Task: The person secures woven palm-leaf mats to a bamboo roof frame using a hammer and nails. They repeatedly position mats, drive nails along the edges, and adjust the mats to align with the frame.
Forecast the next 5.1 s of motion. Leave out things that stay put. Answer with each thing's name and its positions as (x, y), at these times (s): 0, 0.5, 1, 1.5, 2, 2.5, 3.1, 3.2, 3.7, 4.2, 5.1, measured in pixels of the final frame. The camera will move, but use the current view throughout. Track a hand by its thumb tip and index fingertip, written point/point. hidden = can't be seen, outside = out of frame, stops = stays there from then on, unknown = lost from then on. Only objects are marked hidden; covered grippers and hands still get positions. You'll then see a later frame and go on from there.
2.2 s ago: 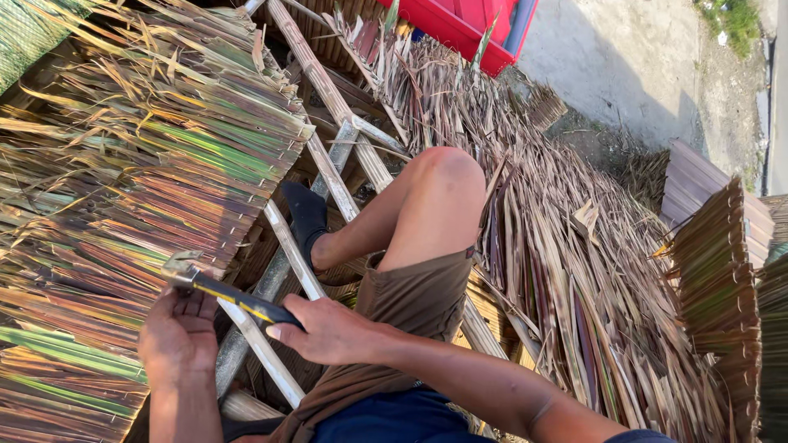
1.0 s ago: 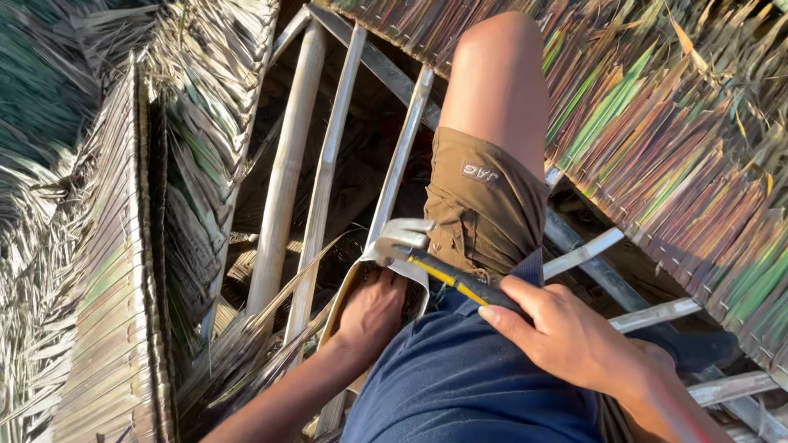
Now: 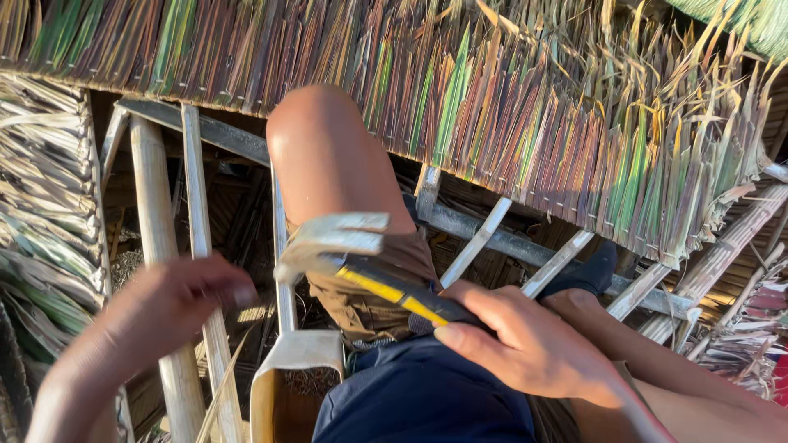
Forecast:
claw hammer with yellow and black handle: (394, 290) (411, 113) (399, 144) (404, 149) (414, 141) (405, 142) (406, 143) (402, 145) (406, 152) (408, 152) (432, 141)
purple and green palm-leaf mat: (345, 55) (345, 55) (345, 55) (345, 55) (327, 32) (320, 21) (329, 36) (329, 41) (331, 35) (332, 28) (332, 28)
small metal nail: (246, 297) (326, 189) (362, 141) (365, 130) (369, 132) (369, 132) (369, 132) (369, 132) (369, 132) (369, 132) hidden
left hand: (240, 295)/(249, 285) (327, 127)/(328, 122) (359, 140)/(361, 137) (351, 135)/(349, 128) (315, 112)/(310, 117) (296, 99)/(291, 98) (304, 120)/(305, 124) (323, 125)/(322, 128) (343, 130)/(338, 129) (342, 132)/(339, 134) (343, 137)/(340, 136)
right hand: (445, 332)/(442, 313) (422, 141)/(425, 154) (409, 159)/(414, 168) (409, 163)/(414, 177) (417, 158)/(420, 176) (408, 155)/(410, 170) (408, 159)/(414, 173) (407, 161)/(413, 174) (408, 168)/(412, 181) (413, 165)/(416, 178) (407, 145)/(404, 149)

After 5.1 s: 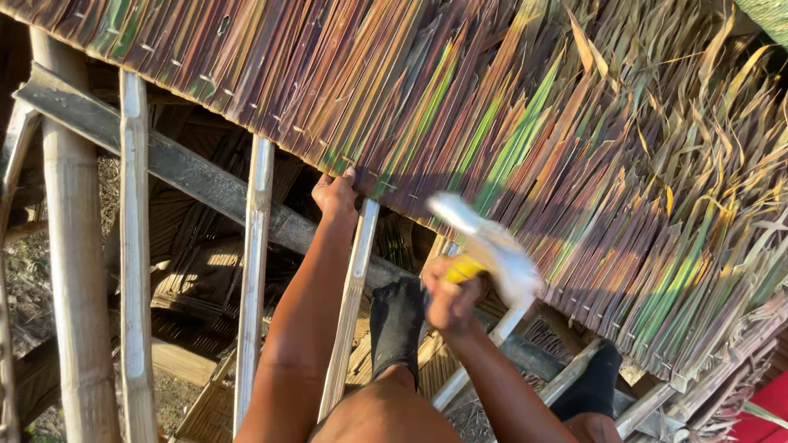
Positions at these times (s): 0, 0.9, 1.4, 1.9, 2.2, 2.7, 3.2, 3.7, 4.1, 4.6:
claw hammer with yellow and black handle: (470, 262) (470, 231) (426, 277) (372, 229) (322, 222) (288, 212) (195, 196) outside outside (232, 111)
small metal nail: hidden hidden hidden hidden hidden hidden hidden hidden outside (105, 64)
left hand: (350, 166)/(346, 162) (284, 260)/(289, 250) (277, 310)/(267, 286) (251, 284)/(237, 258) (251, 279)/(241, 251) (131, 223)/(129, 199) outside outside outside (115, 60)/(117, 53)
right hand: (437, 264)/(429, 253) (479, 277)/(488, 279) (436, 303)/(453, 310) (375, 255)/(403, 257) (328, 241)/(358, 244) (302, 248)/(327, 224) (217, 286)/(268, 279) outside outside/(41, 369) (233, 125)/(254, 146)

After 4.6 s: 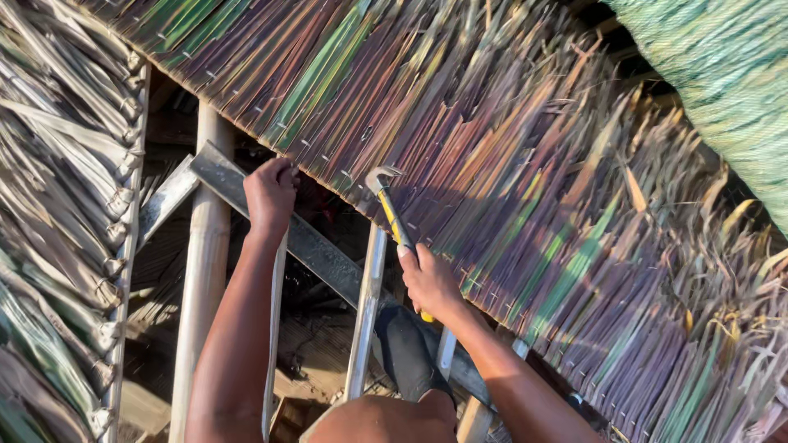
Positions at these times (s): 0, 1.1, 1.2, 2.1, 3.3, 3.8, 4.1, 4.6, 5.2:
claw hammer with yellow and black handle: (398, 230) (355, 191) (359, 194) (378, 107) (424, 299) (486, 318) (502, 343) (451, 393) (426, 369)
small metal nail: (295, 174) (282, 120) (282, 120) hidden hidden hidden hidden hidden hidden
left hand: (293, 165)/(294, 159) (264, 128)/(249, 116) (274, 114)/(266, 116) (266, 116)/(261, 126) (367, 374)/(354, 325) (374, 384)/(354, 327) (371, 379)/(353, 326) (374, 372)/(356, 324) (380, 378)/(357, 323)
right hand: (400, 244)/(407, 260) (358, 210)/(371, 224) (362, 213)/(375, 223) (364, 172)/(356, 181) (434, 313)/(453, 315) (509, 346)/(535, 353) (536, 385)/(549, 366) (496, 424)/(505, 404) (468, 400)/(475, 373)

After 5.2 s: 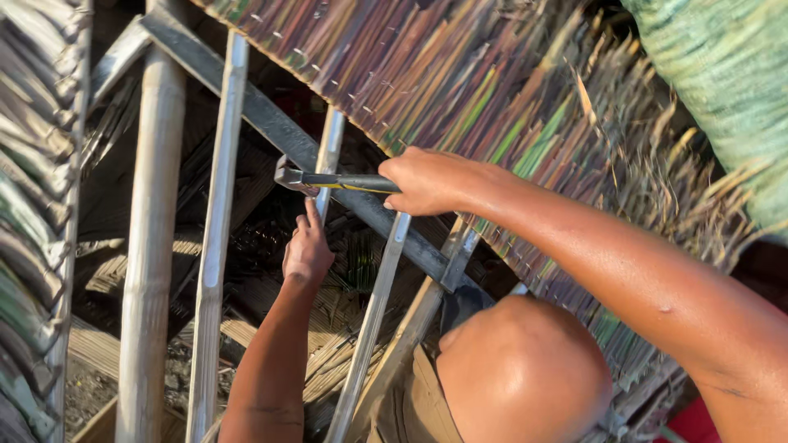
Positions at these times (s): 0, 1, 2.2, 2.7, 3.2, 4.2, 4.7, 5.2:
claw hammer with yellow and black handle: (351, 182) outside outside outside outside (659, 352) (741, 327) outside
long stitched palm-leaf mat: hidden outside outside outside (43, 189) (582, 246) (649, 283) outside
left hand: (328, 254)/(304, 197) outside outside unknown
right hand: (388, 207)/(397, 191) outside outside outside outside (649, 365)/(657, 362) (712, 329)/(708, 322) outside

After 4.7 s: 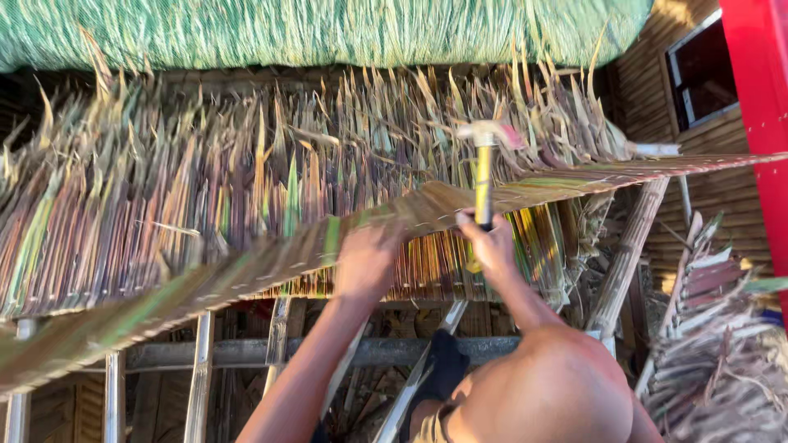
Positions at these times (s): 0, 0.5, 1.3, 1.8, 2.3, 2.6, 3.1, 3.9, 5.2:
claw hammer with yellow and black handle: (484, 194) (542, 76) (450, 208) (496, 222) (538, 267) (554, 296) (562, 306) (568, 279) (526, 314)
long stitched palm-leaf mat: (345, 240) (427, 135) (493, 75) (371, 7) (335, 207) (360, 229) (352, 212) (304, 183) (330, 225)
left hand: (372, 258)/(382, 228) (377, 164)/(370, 159) outside (318, 39)/(318, 39) (362, 262)/(359, 256) (366, 292)/(362, 282) (324, 297)/(330, 289) (323, 257)/(315, 271) (336, 304)/(326, 298)
right hand: (463, 218)/(464, 213) (491, 117)/(510, 93) (410, 233)/(427, 225) (470, 267)/(493, 215) (521, 286)/(540, 275) (530, 311)/(558, 302) (535, 301)/(544, 306) (545, 279)/(557, 273) (501, 317)/(512, 321)

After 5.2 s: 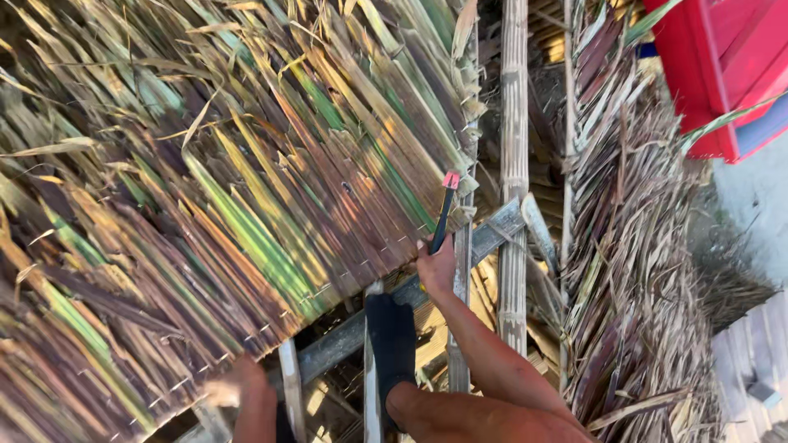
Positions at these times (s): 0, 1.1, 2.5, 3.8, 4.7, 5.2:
claw hammer with yellow and black handle: (442, 224) (423, 202) outside (443, 253) (451, 254) (508, 243)
long stitched palm-leaf mat: (160, 283) (161, 262) stops
small metal nail: hidden hidden hidden (322, 319) (393, 224) (460, 210)
left hand: (247, 340)/(233, 339) (256, 440)/(252, 417) outside (327, 320)/(334, 311) (392, 223)/(391, 218) (454, 209)/(453, 201)
right hand: (420, 242)/(432, 239) (418, 230)/(435, 214) outside (447, 271)/(465, 268) (460, 279)/(470, 290) (507, 267)/(505, 282)

